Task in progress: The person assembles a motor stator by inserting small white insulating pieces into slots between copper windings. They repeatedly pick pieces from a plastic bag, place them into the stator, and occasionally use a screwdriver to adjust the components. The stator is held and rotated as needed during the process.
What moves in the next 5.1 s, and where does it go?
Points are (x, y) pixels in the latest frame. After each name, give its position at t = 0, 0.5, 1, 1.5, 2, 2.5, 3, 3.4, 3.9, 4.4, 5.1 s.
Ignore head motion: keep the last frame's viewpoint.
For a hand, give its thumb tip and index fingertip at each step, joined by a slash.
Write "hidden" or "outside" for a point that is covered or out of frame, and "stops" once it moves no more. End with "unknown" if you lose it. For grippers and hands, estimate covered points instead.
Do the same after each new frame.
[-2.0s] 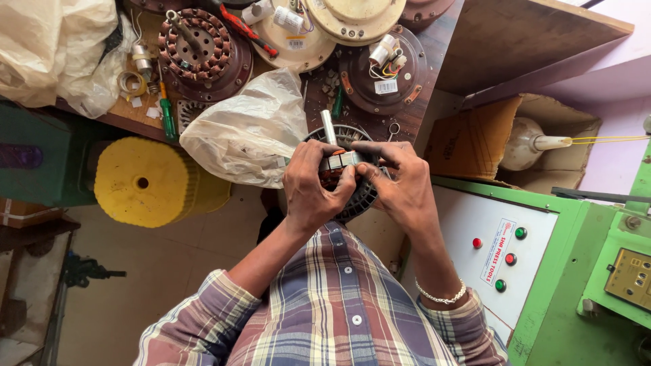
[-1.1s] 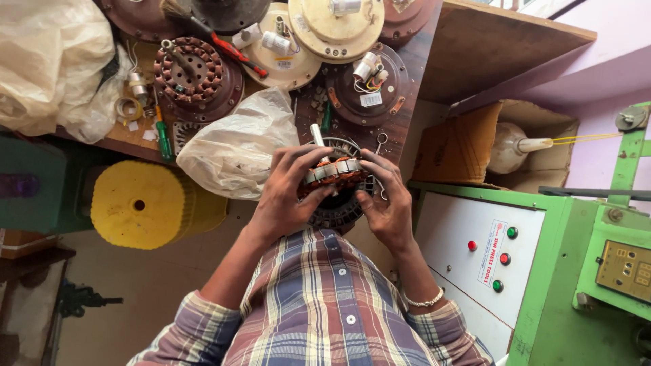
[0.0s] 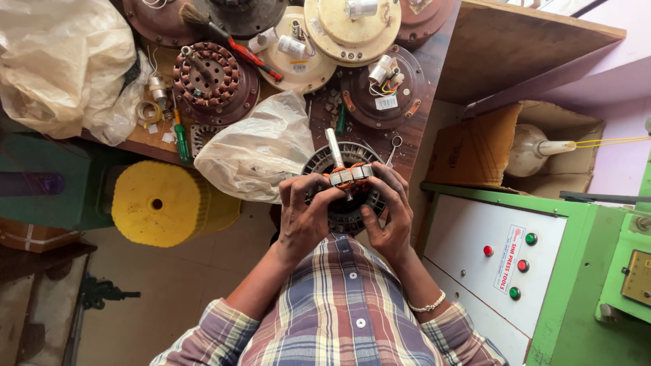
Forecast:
copper-wound stator with shaft: (349, 177) (351, 175) (351, 176) (343, 180) (223, 254) (262, 345) (260, 241) (271, 192) (323, 184) (337, 192) (297, 280)
flat metal file: (309, 112) (309, 112) (309, 112) (309, 112) (309, 112) (340, 92) (382, 66) (337, 198) (359, 181) (343, 171) (297, 320)
left hand: (329, 197)/(340, 190) (328, 197)/(350, 183) (331, 203)/(340, 190) (338, 192)/(336, 160) (211, 277)/(191, 238) (228, 364)/(236, 336) (266, 252)/(240, 233) (280, 198)/(254, 179) (331, 194)/(317, 164) (343, 211)/(339, 177) (291, 277)/(339, 256)
right hand: (361, 204)/(370, 178) (376, 191)/(371, 176) (369, 183)/(365, 179) (418, 231)/(413, 221) (425, 184)/(417, 174) (324, 117)/(301, 112) (431, 69)/(440, 84) (381, 251)/(376, 215) (391, 243)/(389, 213) (399, 243)/(406, 211) (390, 288)/(377, 275)

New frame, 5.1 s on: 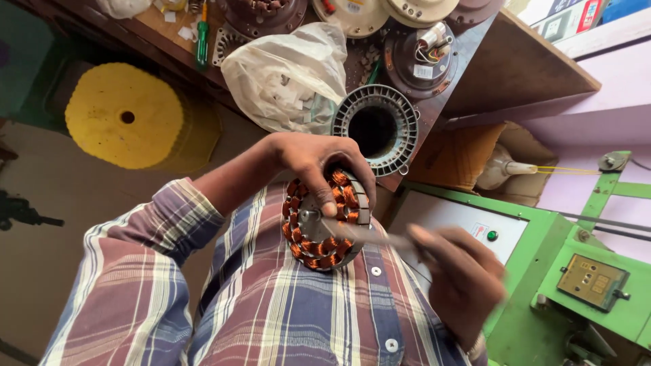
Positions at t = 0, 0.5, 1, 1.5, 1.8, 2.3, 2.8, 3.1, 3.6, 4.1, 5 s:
copper-wound stator with shaft: (325, 220) (324, 225) (325, 227) (332, 228) (328, 225) (328, 226) (324, 216) (342, 172) (381, 146) (385, 149) (390, 142)
flat metal file: (371, 237) (332, 212) (331, 214) (350, 224) (333, 230) (336, 235) (510, 129) (427, 145) (358, 92) stops
left hand: (327, 214)/(370, 207) (332, 222)/(371, 212) (337, 228)/(372, 220) (341, 229)/(373, 223) (342, 229)/(372, 225) (343, 236)/(370, 231) (325, 219)/(363, 205) (325, 186)/(351, 151) (377, 160)/(386, 129) (381, 159)/(392, 132) (380, 157)/(396, 123)
right hand: (424, 241)/(424, 223) (410, 231)/(396, 214) (408, 225)/(397, 212) (408, 235)/(395, 222) (401, 234)/(387, 226) (399, 239)/(389, 232) (497, 183)/(486, 165) (435, 163)/(434, 146) (451, 147)/(446, 134) (429, 170)/(425, 161) (423, 182)/(421, 173)

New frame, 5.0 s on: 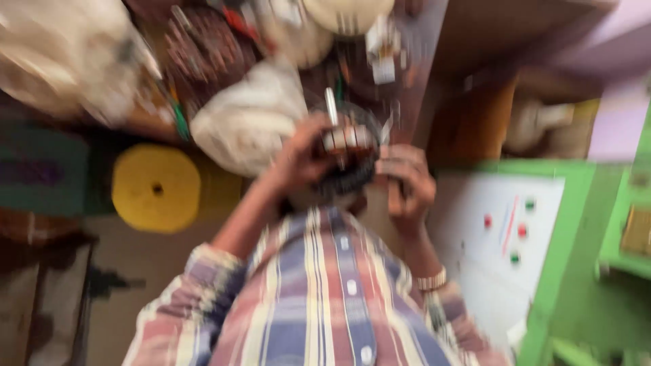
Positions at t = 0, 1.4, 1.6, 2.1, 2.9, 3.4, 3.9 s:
left hand: (340, 160)/(340, 124) (349, 152)/(355, 124) (350, 151)/(354, 122) (351, 151)/(357, 122) (355, 153)/(363, 124) (356, 150)/(358, 124) (261, 133)/(257, 124)
right hand: (390, 173)/(381, 166) (365, 150)/(358, 148) (375, 158)/(367, 145) (369, 164)/(358, 152) (376, 150)/(368, 149) (370, 148)/(364, 149) (419, 169)/(411, 158)

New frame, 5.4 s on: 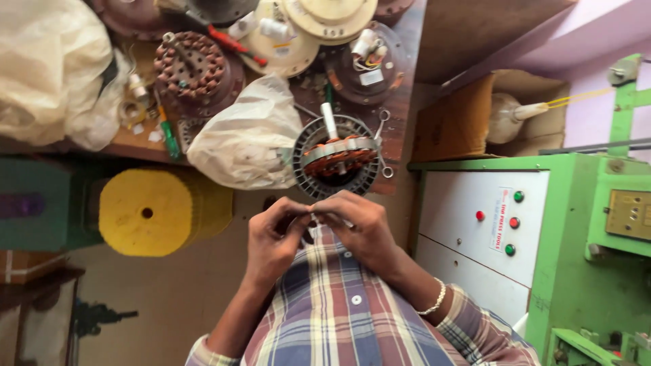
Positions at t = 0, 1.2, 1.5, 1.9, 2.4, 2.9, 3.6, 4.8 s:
small white insulating piece: (312, 212) (320, 203) (329, 203) (322, 221) (319, 217) (327, 217) (342, 220) (358, 166)
left hand: (308, 216)/(309, 212) (323, 208)/(321, 201) (322, 209)/(321, 200) (317, 222)/(316, 215) (314, 217)/(311, 215) (320, 217)/(319, 209) (337, 231)/(340, 208) (351, 173)/(355, 142)
right hand: (318, 216)/(313, 205) (328, 198)/(331, 195) (328, 203)/(328, 192) (323, 223)/(323, 214) (325, 221)/(324, 212) (327, 223)/(331, 208) (349, 215)/(348, 218) (365, 171)/(365, 162)

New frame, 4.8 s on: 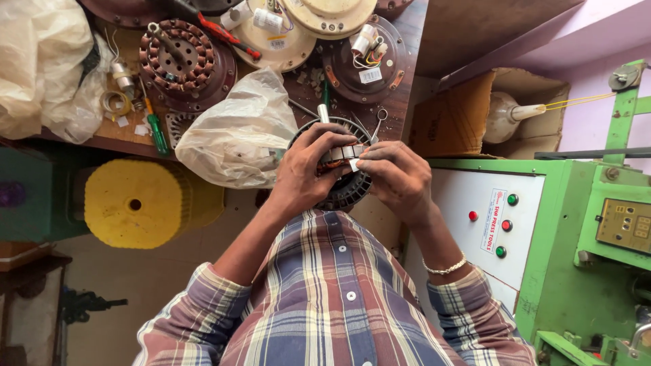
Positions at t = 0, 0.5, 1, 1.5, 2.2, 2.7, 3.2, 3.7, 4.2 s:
copper-wound stator with shaft: (339, 157) (337, 158) (338, 157) (345, 159) (340, 158) (338, 157) (338, 158) (326, 163) (331, 158)
small white insulating piece: (355, 165) (348, 165) (349, 164) (353, 165) (344, 162) stops
left hand: (347, 172)/(352, 140) (346, 171)/(352, 143) (340, 170)/(347, 140) (346, 172)/(353, 141) (343, 172)/(348, 142) (341, 170)/(345, 141) (337, 172)/(343, 141) (340, 181)/(326, 132) (339, 167)/(325, 145)
right hand: (362, 170)/(362, 162) (356, 169)/(356, 163) (353, 169)/(356, 163) (359, 175)/(359, 164) (358, 170)/(346, 157) (351, 172)/(341, 160) (355, 175)/(339, 162) (339, 176)/(343, 140) (340, 168)/(341, 138)

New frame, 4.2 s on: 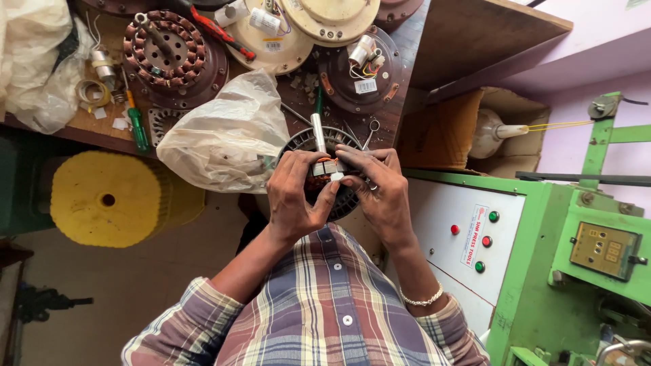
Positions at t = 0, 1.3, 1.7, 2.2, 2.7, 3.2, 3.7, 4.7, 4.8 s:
copper-wound stator with shaft: (328, 169) (335, 191) (336, 190) (337, 171) (332, 172) (321, 169) (334, 164) stops
green-handled screwdriver: (318, 100) (318, 100) (318, 100) (318, 100) (318, 100) (318, 100) (318, 100) (412, 183) (407, 191)
left hand: (335, 180)/(323, 156) (346, 207)/(335, 181) (344, 202)/(334, 179) (332, 182)/(332, 156) (330, 183)/(332, 154) (310, 178)/(307, 151) (297, 180)/(291, 155) (352, 217)/(358, 184) (357, 217)/(360, 175)
right hand: (337, 181)/(339, 150) (343, 210)/(353, 182) (349, 207)/(362, 180) (367, 185)/(367, 164) (357, 176)/(354, 156) (383, 180)/(378, 172) (320, 121)/(317, 99) (440, 185)/(435, 174) (439, 193)/(432, 183)

